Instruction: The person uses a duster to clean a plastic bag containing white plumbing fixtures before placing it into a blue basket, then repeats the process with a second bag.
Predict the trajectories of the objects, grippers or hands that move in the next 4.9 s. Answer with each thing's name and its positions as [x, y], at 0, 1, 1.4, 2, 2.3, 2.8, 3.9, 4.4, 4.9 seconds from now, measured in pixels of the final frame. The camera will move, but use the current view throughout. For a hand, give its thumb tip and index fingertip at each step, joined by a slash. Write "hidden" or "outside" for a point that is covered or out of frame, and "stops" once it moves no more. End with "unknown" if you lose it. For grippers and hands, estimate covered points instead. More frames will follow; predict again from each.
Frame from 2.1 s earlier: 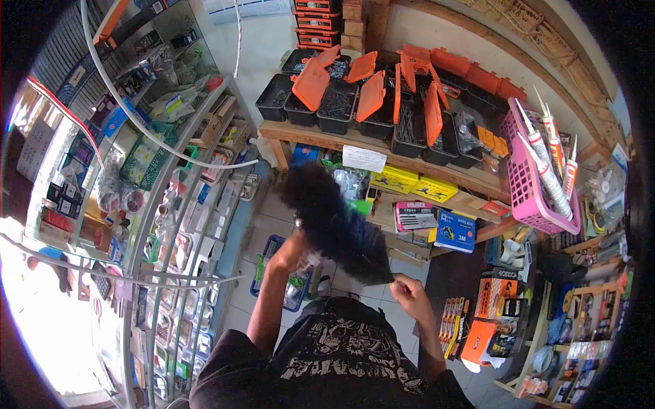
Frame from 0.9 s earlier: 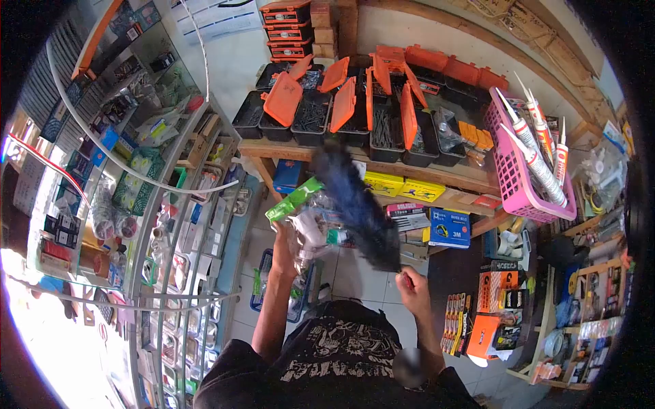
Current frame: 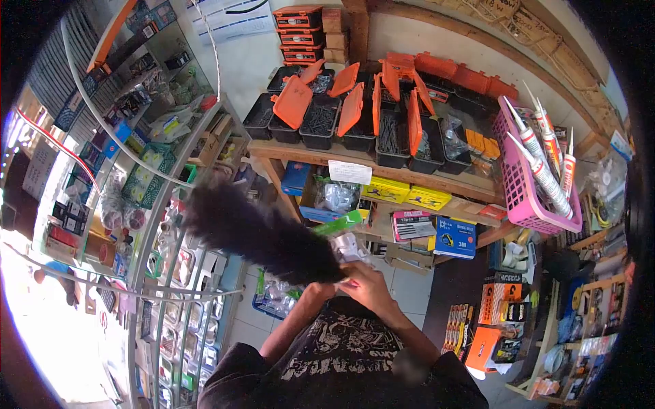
black feather duster with pink handle: [281, 245] [314, 248] [313, 245] [322, 251] [340, 251] [333, 239] [314, 266] [332, 220] [328, 242]
clear bag of white fixtures with green header: [345, 240] [335, 222] [342, 232] [343, 284] [328, 285] [300, 253] [283, 213] [307, 242] [337, 282]
left hand: [340, 271]/[338, 253] [281, 240]/[310, 227] [292, 239]/[320, 230] [328, 267]/[321, 267] [315, 275]/[317, 264] [286, 243]/[299, 240] [264, 228]/[274, 217] [299, 233]/[315, 228] [317, 253]/[329, 256]
right hand: [341, 286]/[346, 271] [356, 288]/[355, 287] [356, 286]/[358, 290] [382, 264]/[389, 269] [398, 265]/[403, 268] [384, 274]/[391, 284] [367, 292]/[374, 302] [372, 268]/[376, 284] [382, 268]/[390, 280]

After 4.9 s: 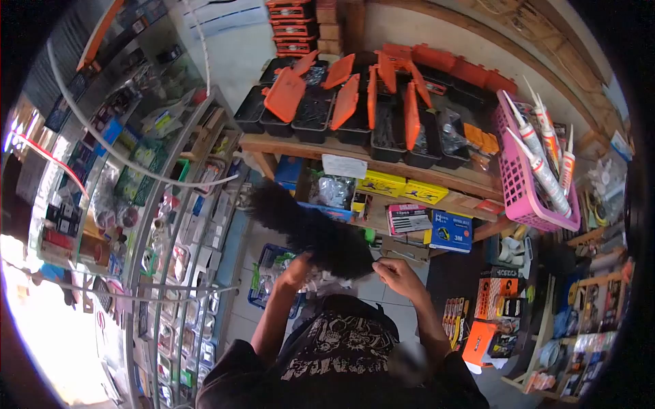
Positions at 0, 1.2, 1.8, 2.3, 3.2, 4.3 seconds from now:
black feather duster with pink handle: [322, 238] [450, 125] [444, 126] stops
clear bag of white fixtures with green header: [333, 278] [309, 241] [321, 238] [302, 232] [312, 181] [318, 181]
left hand: [311, 248]/[323, 251] [291, 248]/[299, 238] [314, 243]/[314, 234] [315, 248]/[314, 231] [307, 197]/[299, 167] [307, 193]/[303, 168]
right hand: [377, 265]/[386, 277] [477, 166]/[461, 166] [342, 255]/[342, 244] [310, 257]/[314, 239] [310, 199]/[316, 179] [319, 193]/[326, 171]

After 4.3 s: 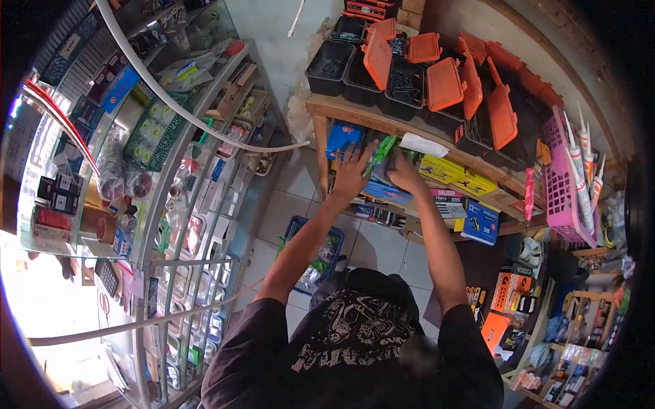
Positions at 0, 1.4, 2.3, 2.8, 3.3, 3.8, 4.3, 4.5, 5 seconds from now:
clear bag of white fixtures with green header: [320, 258] [320, 258] [320, 258] [320, 258] [320, 258] [316, 244] [311, 245] [315, 246] [383, 278]
left hand: [370, 169]/[372, 141] [366, 167]/[367, 147] [393, 185]/[376, 149] [387, 192]/[375, 172] [318, 229]/[313, 220] [306, 256]/[297, 252] [311, 255]/[300, 254] [313, 259]/[302, 260] [371, 291]/[366, 274]
right hand: [383, 171]/[390, 149] [409, 162]/[409, 144] [388, 166]/[391, 146] [385, 177]/[382, 148] [375, 226]/[376, 205] [335, 256]/[334, 249] [320, 252]/[328, 249] [323, 259]/[330, 255] [386, 270]/[382, 272]

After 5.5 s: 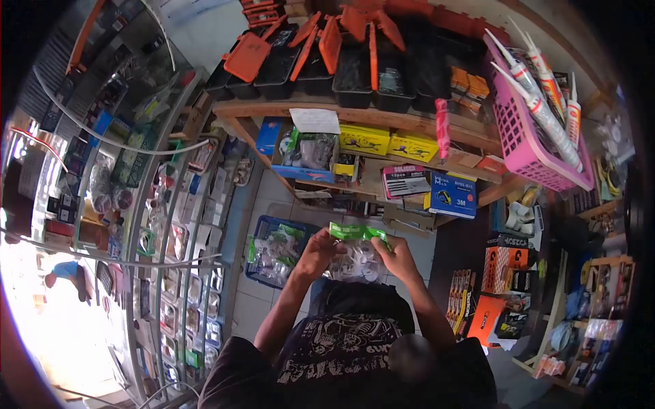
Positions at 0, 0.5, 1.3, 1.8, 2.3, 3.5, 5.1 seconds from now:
black feather duster with pink handle: [432, 66] [432, 66] [431, 59] [442, 85] [341, 207] [317, 234] [309, 250]
clear bag of white fixtures with green header: [357, 254] [362, 250] [345, 234] [301, 217] [308, 232] [264, 222] [276, 200]
left hand: [343, 244]/[344, 234] [337, 232]/[334, 224] [319, 231]/[338, 220] [274, 217]/[297, 201] [288, 215]/[308, 209] [261, 222]/[274, 213] [267, 230]/[265, 209]
right hand: [375, 239]/[379, 250] [389, 226]/[388, 234] [455, 109]/[439, 117] [455, 176]/[452, 162] [389, 264]/[394, 275] [369, 283]/[375, 289] [372, 277]/[379, 283]

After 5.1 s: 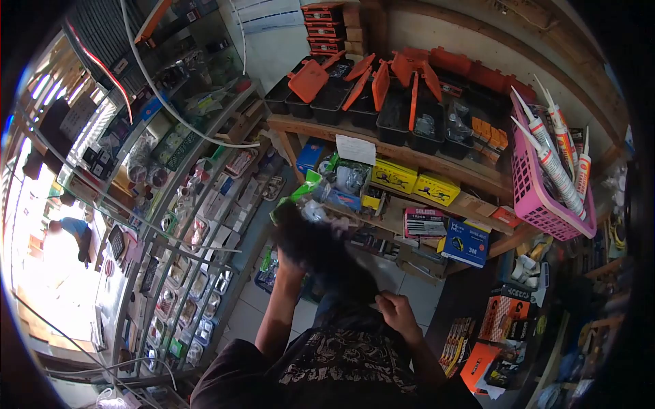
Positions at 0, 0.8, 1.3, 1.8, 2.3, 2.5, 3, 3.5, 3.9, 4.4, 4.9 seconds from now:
black feather duster with pink handle: [327, 261] [400, 189] [326, 194] [263, 248] [283, 253] [293, 273] [325, 230] [345, 229] [343, 231] [313, 264] [324, 252]
clear bag of white fixtures with green header: [310, 208] [345, 239] [317, 239] [264, 266] [286, 230] [282, 226] [306, 261] [313, 256] [318, 260] [311, 225] [282, 239]
left hand: [296, 232]/[297, 215] [312, 236]/[331, 236] [310, 243]/[314, 235] [268, 254]/[275, 239] [245, 253]/[267, 235] [246, 254]/[265, 240] [285, 244]/[307, 240] [284, 243]/[305, 242] [291, 243]/[316, 241] [275, 238]/[296, 233] [261, 237]/[280, 229]
right hand: [380, 295]/[385, 303] [378, 273]/[386, 257] [335, 258]/[338, 250] [316, 285]/[311, 278] [334, 295]/[329, 291] [348, 302]/[343, 300] [370, 278]/[365, 275] [381, 281]/[380, 283] [374, 285]/[372, 287] [362, 301]/[366, 306] [360, 304]/[364, 310]

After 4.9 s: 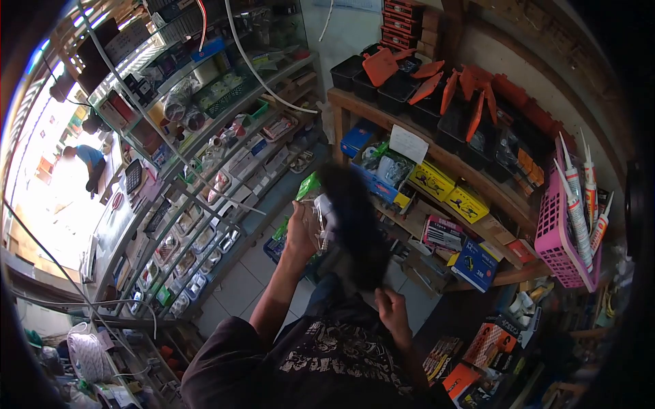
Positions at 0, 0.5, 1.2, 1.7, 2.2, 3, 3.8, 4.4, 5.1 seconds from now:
black feather duster with pink handle: [357, 233] [373, 229] [513, 136] [509, 145] [507, 148] [507, 148] [507, 148] [507, 148] hidden
clear bag of white fixtures with green header: [317, 210] [318, 208] [327, 227] [322, 237] [389, 201] [392, 178] [394, 175] [403, 173] [410, 187]
left hand: [297, 202]/[318, 200] [303, 209]/[311, 209] [304, 220]/[320, 228] [299, 223]/[319, 230] [377, 177]/[374, 177] [369, 169]/[372, 159] [359, 174]/[374, 159] [361, 176]/[369, 155] [274, 267]/[272, 268]
right hand: [378, 293]/[379, 300] [384, 293]/[384, 300] [515, 173]/[506, 182] [518, 198]/[501, 188] [392, 206]/[393, 208] [383, 174]/[415, 168] [381, 165]/[388, 147] [384, 169]/[393, 155] [344, 278]/[348, 279]

